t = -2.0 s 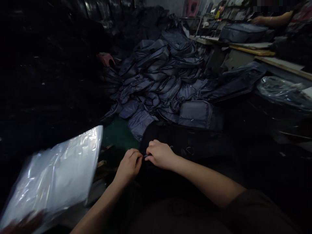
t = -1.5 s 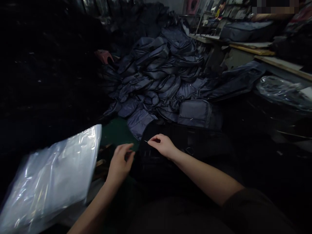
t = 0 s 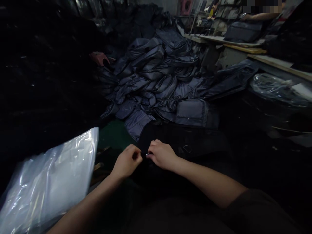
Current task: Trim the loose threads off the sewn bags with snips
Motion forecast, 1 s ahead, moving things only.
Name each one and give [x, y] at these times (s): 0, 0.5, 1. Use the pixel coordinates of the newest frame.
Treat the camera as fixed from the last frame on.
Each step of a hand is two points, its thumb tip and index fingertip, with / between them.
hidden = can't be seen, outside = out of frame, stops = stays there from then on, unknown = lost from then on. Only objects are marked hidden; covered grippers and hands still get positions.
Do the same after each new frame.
thread snips: [149, 154] [204, 135] [243, 170]
left hand: [138, 154]/[139, 153] [142, 154]/[137, 148] [144, 131]/[137, 126]
right hand: [148, 156]/[150, 155] [195, 134]/[196, 130] [234, 166]/[239, 162]

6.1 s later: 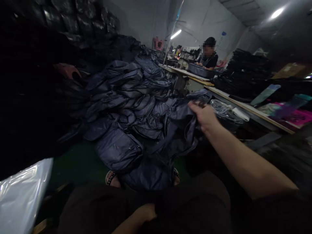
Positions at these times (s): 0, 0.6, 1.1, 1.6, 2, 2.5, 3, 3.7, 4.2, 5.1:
thread snips: hidden [222, 109] [258, 109] [185, 173] [181, 167] [184, 165] [182, 191] [186, 192] [192, 172] [190, 195]
inside-out blue-gray bag: hidden [177, 146] [176, 131] [157, 165] [159, 165] [139, 196] [152, 213] [154, 203] [154, 204] [147, 203]

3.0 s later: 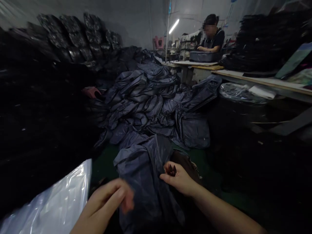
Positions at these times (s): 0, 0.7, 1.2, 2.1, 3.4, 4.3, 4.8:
thread snips: [172, 171] [178, 173] [182, 156] [181, 174] [191, 172] [180, 178] [187, 185]
inside-out blue-gray bag: [146, 185] [149, 180] [148, 180] [143, 180] [148, 179] [149, 181] [151, 180]
left hand: [126, 193]/[129, 210] [170, 153]/[165, 155] [161, 150]/[158, 152] [172, 163]/[167, 162] [166, 180]/[165, 184] [173, 178]/[171, 182] [150, 138]/[148, 133]
right hand: [160, 177]/[168, 175] [168, 176]/[174, 175] [176, 157]/[176, 154] [174, 181]/[176, 175] [187, 173]/[186, 167] [184, 180]/[180, 178] [179, 189]/[179, 176]

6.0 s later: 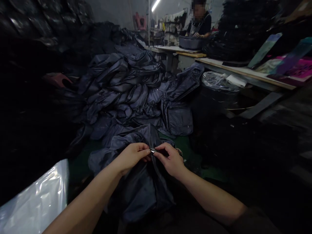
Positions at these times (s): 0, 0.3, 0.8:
thread snips: [156, 151] [169, 151] [173, 190]
left hand: [153, 151]/[151, 154] [151, 150]/[149, 153] [145, 144]/[144, 149]
right hand: [155, 154]/[156, 150] [167, 148]/[167, 148] [165, 197]/[168, 194]

